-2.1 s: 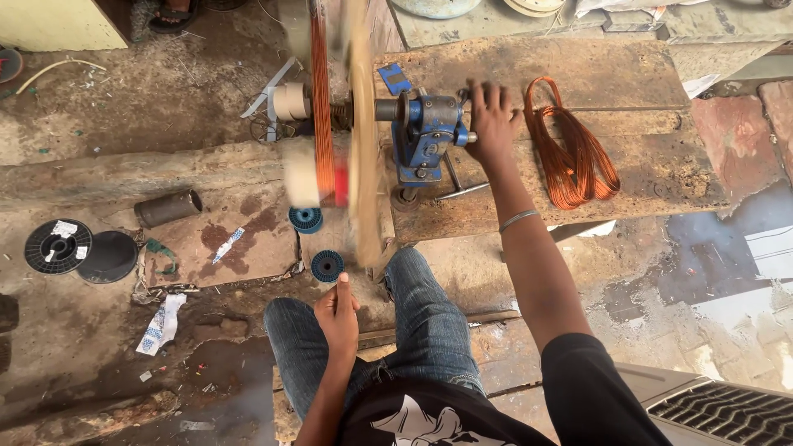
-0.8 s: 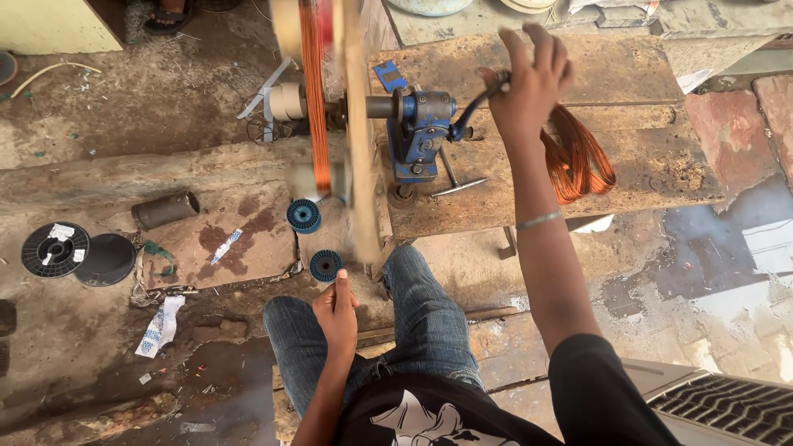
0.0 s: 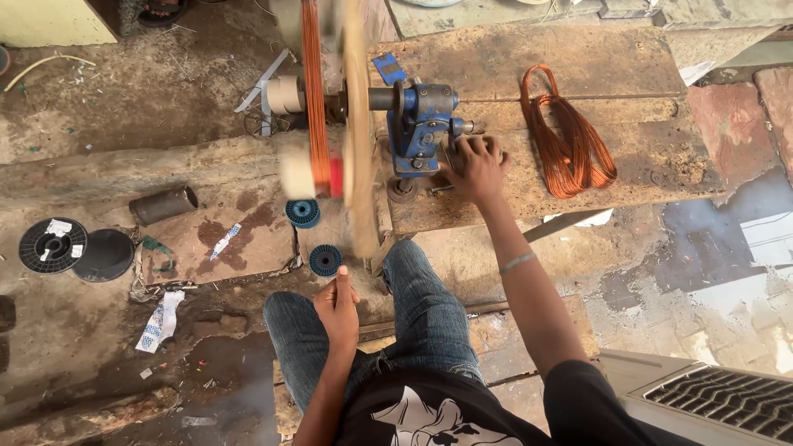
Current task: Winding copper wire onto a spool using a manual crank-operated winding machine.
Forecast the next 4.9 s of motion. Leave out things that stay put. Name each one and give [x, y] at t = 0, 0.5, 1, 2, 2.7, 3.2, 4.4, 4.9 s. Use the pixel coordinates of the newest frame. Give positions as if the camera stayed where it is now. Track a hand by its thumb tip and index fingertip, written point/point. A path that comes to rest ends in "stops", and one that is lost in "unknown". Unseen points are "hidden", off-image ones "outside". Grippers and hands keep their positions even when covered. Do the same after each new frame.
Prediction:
blue crank with black handle: [458, 149] [479, 164] [480, 95] [462, 151] [469, 169] stops
wooden winding frame with bobbins: [354, 104] [351, 102] [353, 104] [354, 87] [364, 104] [362, 81] hidden hidden
copper wire coil: [315, 97] [311, 89] [316, 101] [313, 74] [326, 106] [317, 78] [304, 91] hidden
left hand: [342, 271]/[351, 304] [342, 272]/[351, 304] [340, 272]/[353, 303] [330, 219]/[342, 255] [331, 234]/[344, 274] [314, 99]/[289, 27] [278, 69]/[291, 52] [260, 70]/[277, 59]
right hand: [437, 168]/[459, 143] [481, 162]/[492, 162] [472, 64]/[520, 11] [444, 182]/[464, 147] [451, 147]/[451, 109] [408, 74]/[395, 66] [310, 71]/[306, 44] [283, 51]/[273, 45]

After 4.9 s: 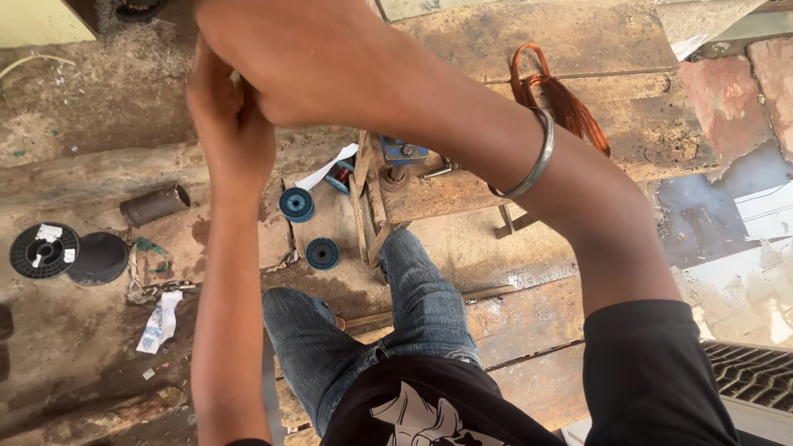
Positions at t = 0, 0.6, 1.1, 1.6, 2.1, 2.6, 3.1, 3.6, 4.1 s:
wooden winding frame with bobbins: hidden [337, 99] [335, 99] [335, 99] [348, 93] [341, 85] [338, 70] stops
copper wire coil: hidden hidden [289, 93] [289, 93] [302, 92] [293, 82] [287, 77] [282, 93] [227, 163]
left hand: [247, 68]/[263, 55] [253, 60]/[263, 49] [299, 118]/[310, 116] [254, 195]/[271, 165] [321, 126]/[325, 127] [304, 126]/[312, 133] [302, 10]/[287, 37] outside/[271, 36] [159, 104]/[194, 143]
right hand: [269, 48]/[258, 42] [269, 64]/[276, 65] [476, 209]/[458, 221] [402, 244]/[401, 225] [395, 118]/[391, 124] [385, 82]/[385, 90] [319, 137]/[299, 146] [300, 142]/[288, 136] [315, 160]/[309, 155]

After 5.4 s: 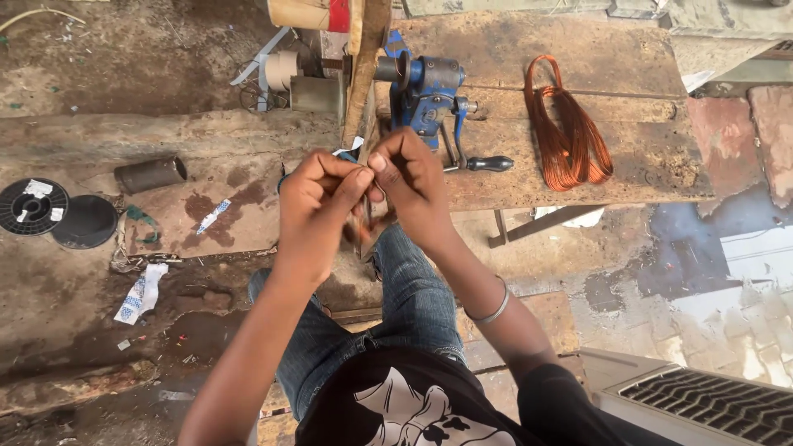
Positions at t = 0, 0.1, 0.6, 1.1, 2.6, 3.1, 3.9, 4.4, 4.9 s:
blue crank with black handle: [470, 159] [470, 159] [470, 159] [470, 159] [470, 159] [463, 146] [471, 136] [490, 97] [474, 65]
wooden winding frame with bobbins: [362, 56] [362, 56] [362, 56] [362, 56] [362, 56] [360, 77] [370, 78] [359, 73] [359, 77]
copper wire coil: [368, 221] [370, 228] [379, 198] [373, 196] [553, 115] stops
left hand: [361, 177]/[358, 177] [357, 179]/[359, 174] [349, 173]/[369, 161] [351, 179]/[361, 173] [324, 100]/[268, 46] [316, 177]/[334, 193] [339, 227]/[356, 244] [339, 230]/[357, 248] [328, 236]/[348, 256]
right hand: [371, 162]/[377, 168] [374, 159]/[379, 163] [384, 155]/[381, 153] [380, 169]/[387, 160] [575, 178]/[585, 176] [460, 157]/[463, 126] [471, 154]/[475, 113] [537, 49]/[528, 77] [495, 31]/[498, 7]

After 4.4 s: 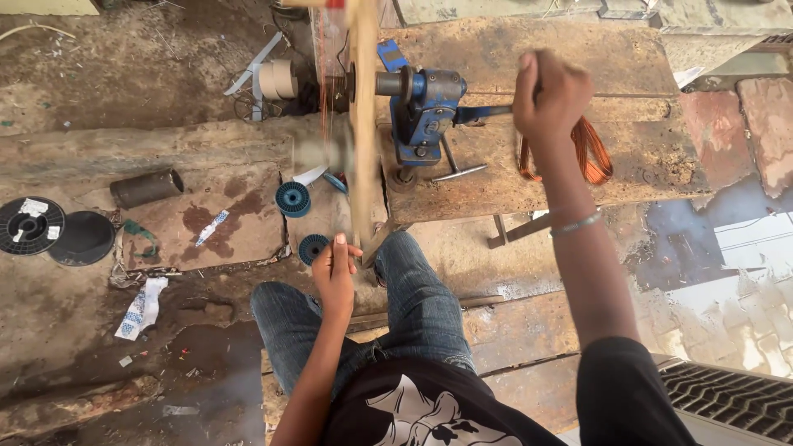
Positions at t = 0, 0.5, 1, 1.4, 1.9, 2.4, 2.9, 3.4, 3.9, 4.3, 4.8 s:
blue crank with black handle: [496, 110] [475, 78] [467, 119] [462, 146] [493, 140] [482, 75] [465, 114] [462, 160] [494, 114] [475, 73] [460, 134]
left hand: [342, 239]/[360, 256] [330, 246]/[351, 266] [328, 253]/[348, 276] [336, 243]/[352, 269] [339, 246]/[352, 274] [334, 250]/[349, 275] stops
right hand: [533, 54]/[525, 81] [490, 37]/[491, 13] [465, 129]/[464, 87] [449, 161]/[465, 150] [502, 130]/[512, 128] [483, 44]/outside [452, 134]/[463, 79] [466, 177]/[471, 170] [514, 78]/[522, 87] [479, 64]/[503, 16] [443, 145]/[463, 124]

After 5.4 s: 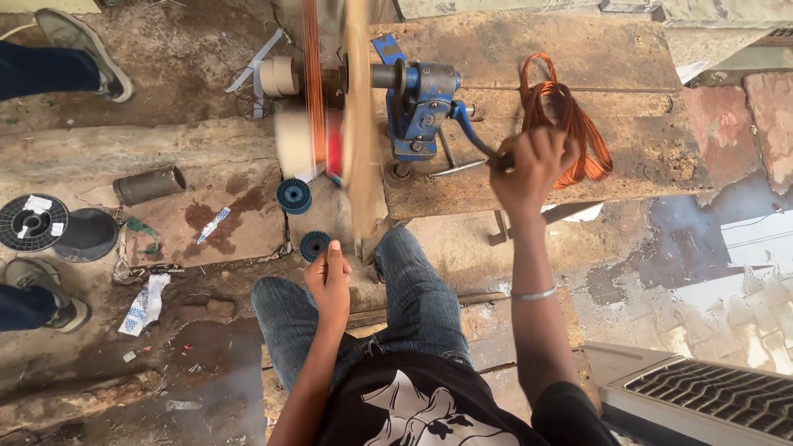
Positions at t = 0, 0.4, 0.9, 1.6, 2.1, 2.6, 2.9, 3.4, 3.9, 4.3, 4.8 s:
blue crank with black handle: [481, 145] [487, 85] [467, 105] [472, 157] [489, 88] [466, 98] [460, 136] [478, 151] [479, 82] [466, 104] [459, 161]
copper wire coil: [315, 84] [316, 68] [322, 68] [314, 69] [317, 57] [321, 98] [321, 80] [314, 82] [315, 73] [317, 69] [309, 58]
right hand: [502, 141]/[505, 149] [493, 43]/[518, 27] [467, 121]/[472, 70] [484, 165]/[491, 168] [500, 44]/[517, 38] [468, 117]/[479, 64] [443, 152]/[468, 131] [502, 150]/[507, 159] [482, 41]/[513, 9] [466, 119]/[474, 66] [462, 177]/[471, 166]

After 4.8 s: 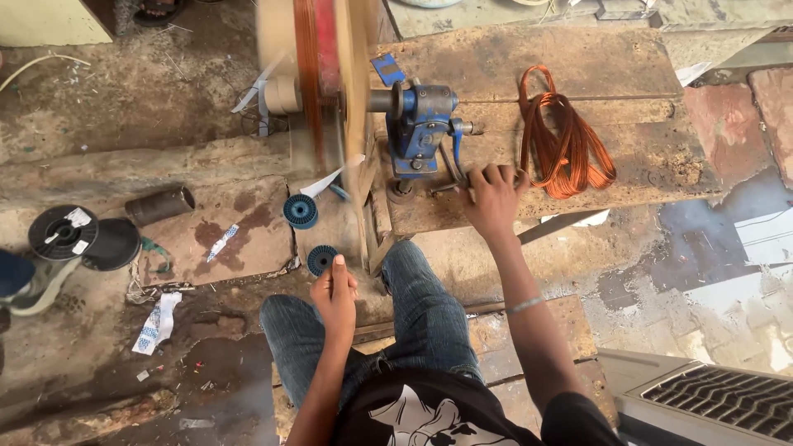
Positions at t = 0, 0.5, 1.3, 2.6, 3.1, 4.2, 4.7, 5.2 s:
blue crank with black handle: [461, 170] [491, 123] [465, 141] [468, 92] [458, 169] [461, 95] [459, 165] [489, 133]
copper wire coil: [310, 77] [314, 88] [315, 94] [319, 98] [313, 88] [310, 99] [314, 86] [317, 113]
right hand: [464, 186]/[473, 174] [521, 96]/[511, 94] [442, 157]/[463, 132] [467, 107]/[488, 49] [459, 179]/[470, 164] [476, 99]/[475, 46] [454, 182]/[468, 166] [500, 110]/[506, 117]

